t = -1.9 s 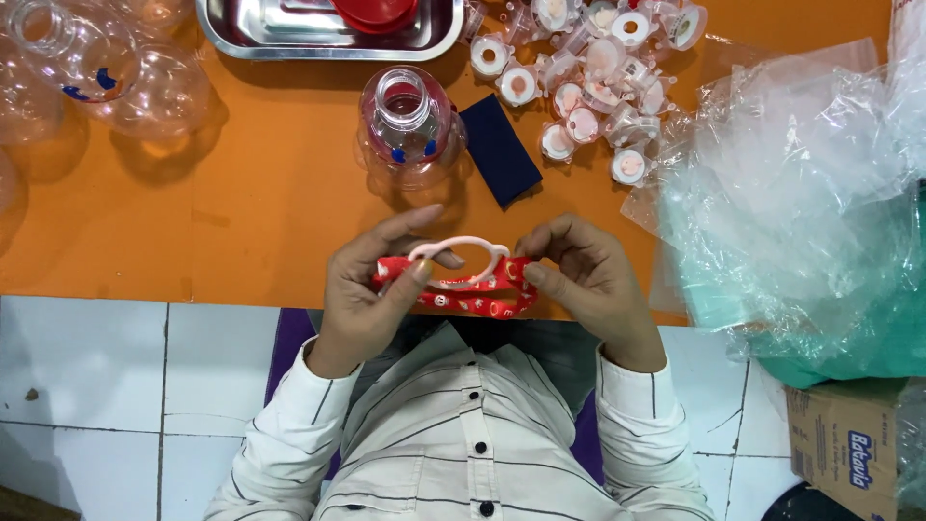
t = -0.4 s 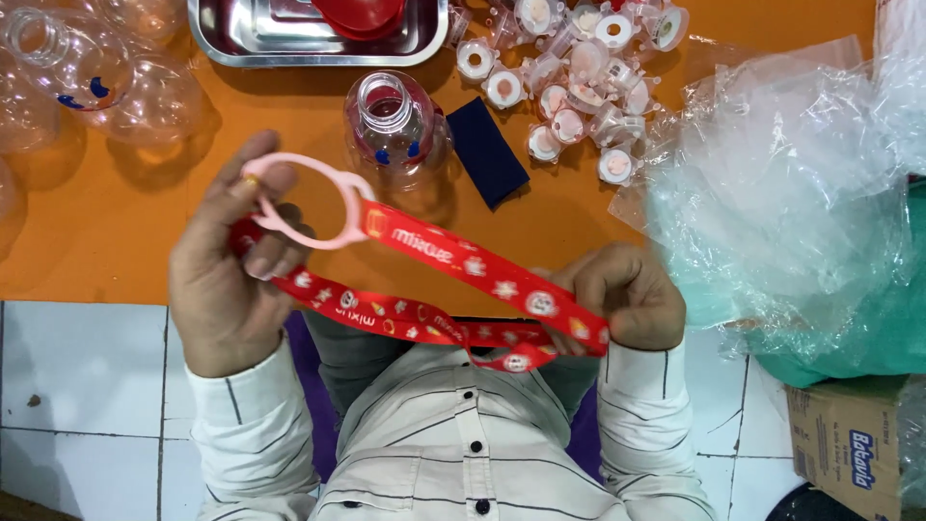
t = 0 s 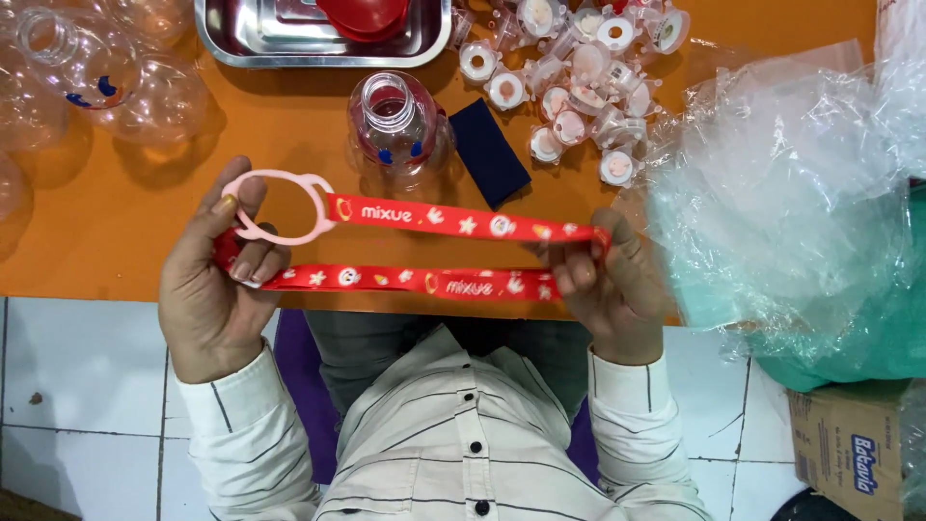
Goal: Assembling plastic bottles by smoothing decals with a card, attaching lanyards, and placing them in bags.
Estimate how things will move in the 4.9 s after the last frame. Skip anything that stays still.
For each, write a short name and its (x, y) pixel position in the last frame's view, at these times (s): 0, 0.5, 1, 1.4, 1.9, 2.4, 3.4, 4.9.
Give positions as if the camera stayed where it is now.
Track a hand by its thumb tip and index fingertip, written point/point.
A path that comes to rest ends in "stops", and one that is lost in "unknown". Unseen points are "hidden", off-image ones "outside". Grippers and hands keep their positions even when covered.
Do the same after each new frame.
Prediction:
red printed lanyard with pink ring: (420, 246) (401, 259) (412, 272) (450, 276) (452, 265) (421, 252) (408, 222) (409, 214)
left hand: (229, 204)/(243, 165) (207, 228)/(187, 141) (377, 265)/(404, 183) (423, 239)/(466, 191) (459, 268)/(467, 232) (397, 197)/(394, 203) (377, 146)/(369, 151) (338, 109)/(340, 138)
right hand: (612, 249)/(598, 249) (601, 249)/(561, 205) (556, 271)/(557, 198) (529, 238)/(527, 268) (513, 233)/(507, 245) (437, 165)/(436, 190) (416, 117)/(438, 130) (420, 107)/(431, 152)

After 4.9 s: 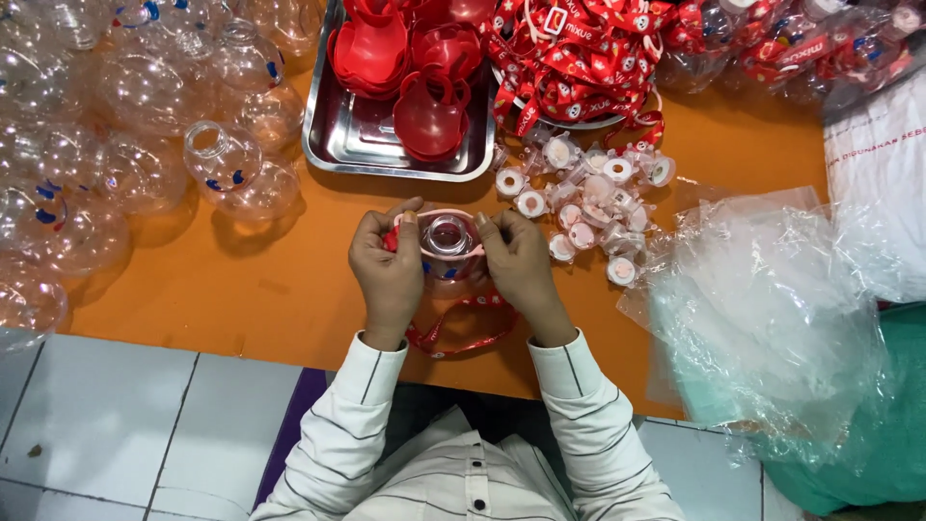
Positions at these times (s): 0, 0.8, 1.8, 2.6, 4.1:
red printed lanyard with pink ring: (456, 297) (456, 302) (456, 297) (466, 294) (475, 297)
clear bottle with blue eyes and red cape: (449, 253) (449, 253) (449, 253) (478, 212) (505, 231)
left hand: (414, 214)/(411, 234) (406, 224)/(399, 244) (412, 223)/(417, 255) (422, 219)/(429, 250) (446, 227)/(448, 244)
right hand: (473, 217)/(477, 250) (460, 222)/(462, 258) (485, 227)/(486, 254) (489, 214)/(479, 250) (506, 252)/(498, 253)

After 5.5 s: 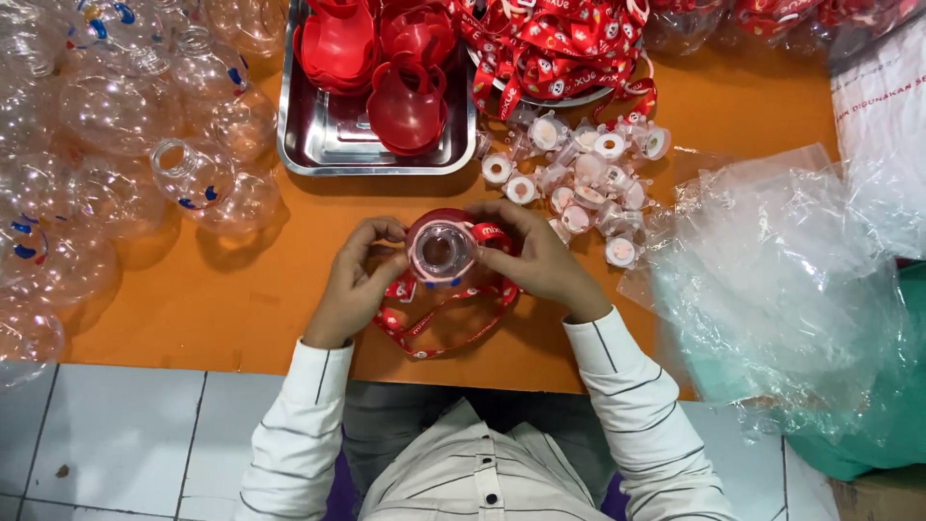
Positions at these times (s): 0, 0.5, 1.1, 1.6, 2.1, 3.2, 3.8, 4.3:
red printed lanyard with pink ring: (449, 294) (447, 293) (433, 304) (442, 302) (477, 294) (483, 294) (474, 300) (466, 301)
clear bottle with blue eyes and red cape: (441, 253) (439, 247) (451, 252) (459, 249) (468, 248) stops
left hand: (408, 256)/(403, 237) (423, 281)/(408, 267) (422, 254)/(420, 270) (422, 247)/(421, 233) (491, 290)/(445, 181) (489, 291)/(461, 210) (457, 296)/(433, 214) (441, 253)/(425, 257)
right hand: (472, 259)/(465, 211) (470, 286)/(469, 195) (429, 294)/(442, 212) (451, 298)/(461, 212) (500, 236)/(499, 225) (503, 279)/(507, 209) (493, 285)/(511, 205) (437, 274)/(462, 191)

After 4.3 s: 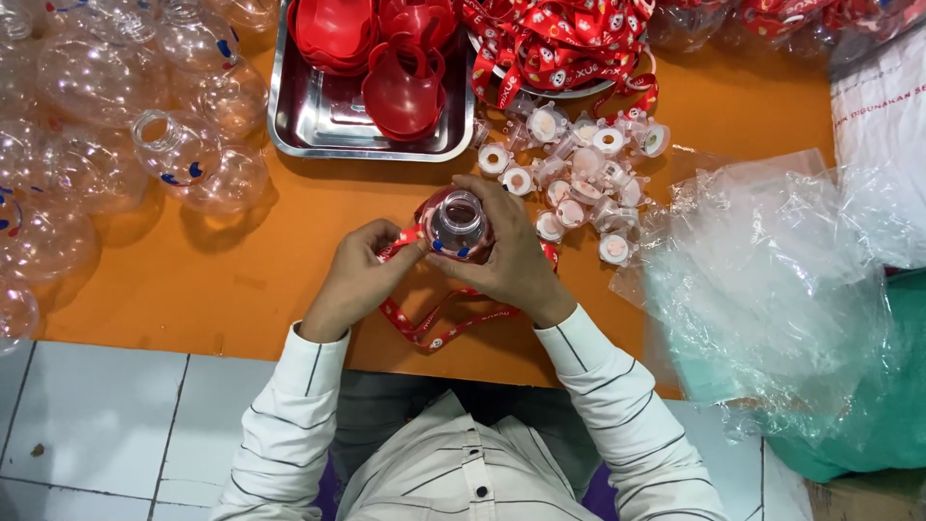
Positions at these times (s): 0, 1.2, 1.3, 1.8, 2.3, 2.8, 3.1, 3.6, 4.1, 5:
left hand: (432, 242)/(415, 246) (429, 229)/(422, 230) (426, 227)/(417, 228) (378, 226)/(384, 201) (375, 274)/(381, 214) (378, 262)/(382, 224) (382, 273)/(387, 224) (375, 268)/(381, 223) (339, 261)/(343, 222) (328, 253)/(338, 237)
right hand: (427, 263)/(455, 179) (500, 223)/(494, 217) (497, 226)/(496, 223) (546, 234)/(538, 238) (519, 277)/(527, 253) (538, 247)/(538, 250) (501, 272)/(507, 221) (496, 251)/(503, 242) (564, 245)/(556, 212) (544, 273)/(535, 240)

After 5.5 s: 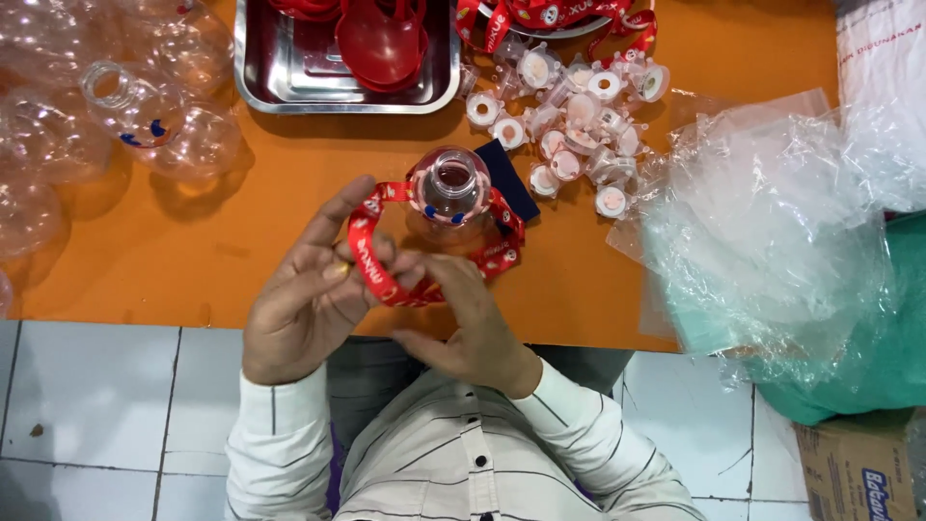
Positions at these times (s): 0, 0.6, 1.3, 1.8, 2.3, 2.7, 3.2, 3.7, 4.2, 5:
red printed lanyard with pink ring: (427, 268) (435, 240) (428, 260) (447, 271) (467, 271) stops
pink and clear bottle cap: (566, 165) (566, 165) (566, 165) (566, 165) (566, 165) (570, 161) (589, 157) (472, 152) (460, 158) (462, 158)
left hand: (344, 268)/(369, 184) (365, 229)/(363, 187) (362, 270)/(378, 238) (441, 254)/(383, 168) (483, 225)/(442, 142) (483, 224)/(438, 142) (480, 224)/(435, 143) (473, 229)/(430, 149) stops
right hand: (393, 333)/(407, 263) (488, 286)/(483, 246) (473, 292)/(469, 268) (486, 280)/(484, 261) (568, 199)/(570, 188) (568, 182)/(575, 174) (573, 154)/(576, 152) (472, 174)/(459, 110) (445, 180)/(427, 139) (433, 187)/(465, 86)

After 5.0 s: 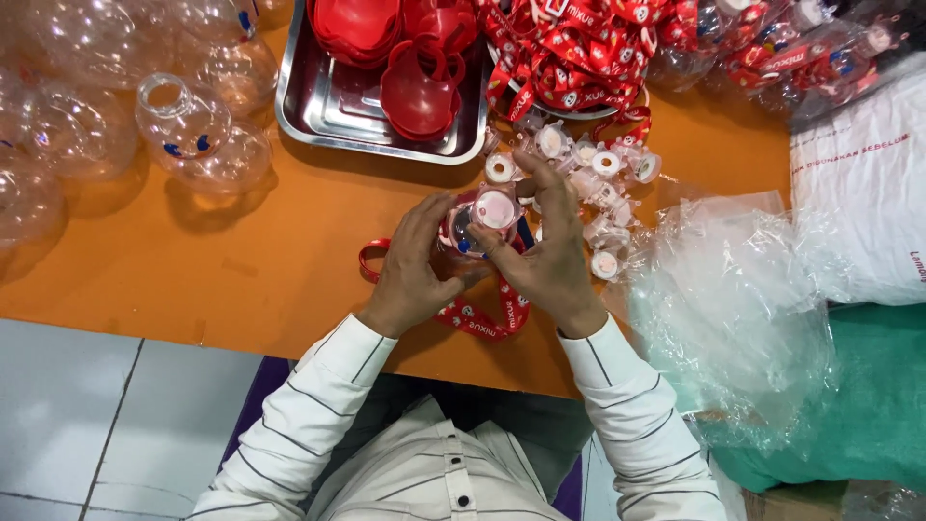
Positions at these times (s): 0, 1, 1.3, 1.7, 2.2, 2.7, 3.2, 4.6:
red printed lanyard with pink ring: (470, 313) (470, 313) (470, 313) (470, 313) (470, 313) (470, 313) (470, 313) (450, 293)
left hand: (485, 272)/(457, 197) (484, 274)/(460, 198) (484, 274)/(459, 199) (489, 272)/(458, 199) (493, 271)/(460, 197) (492, 268)/(460, 195) (487, 270)/(457, 197) (418, 339)/(421, 331)
right hand: (470, 233)/(516, 151) (476, 236)/(540, 135) (471, 234)/(528, 149) (482, 232)/(544, 141) (479, 233)/(542, 138) (478, 233)/(540, 141) (479, 231)/(529, 158) (485, 343)/(488, 339)

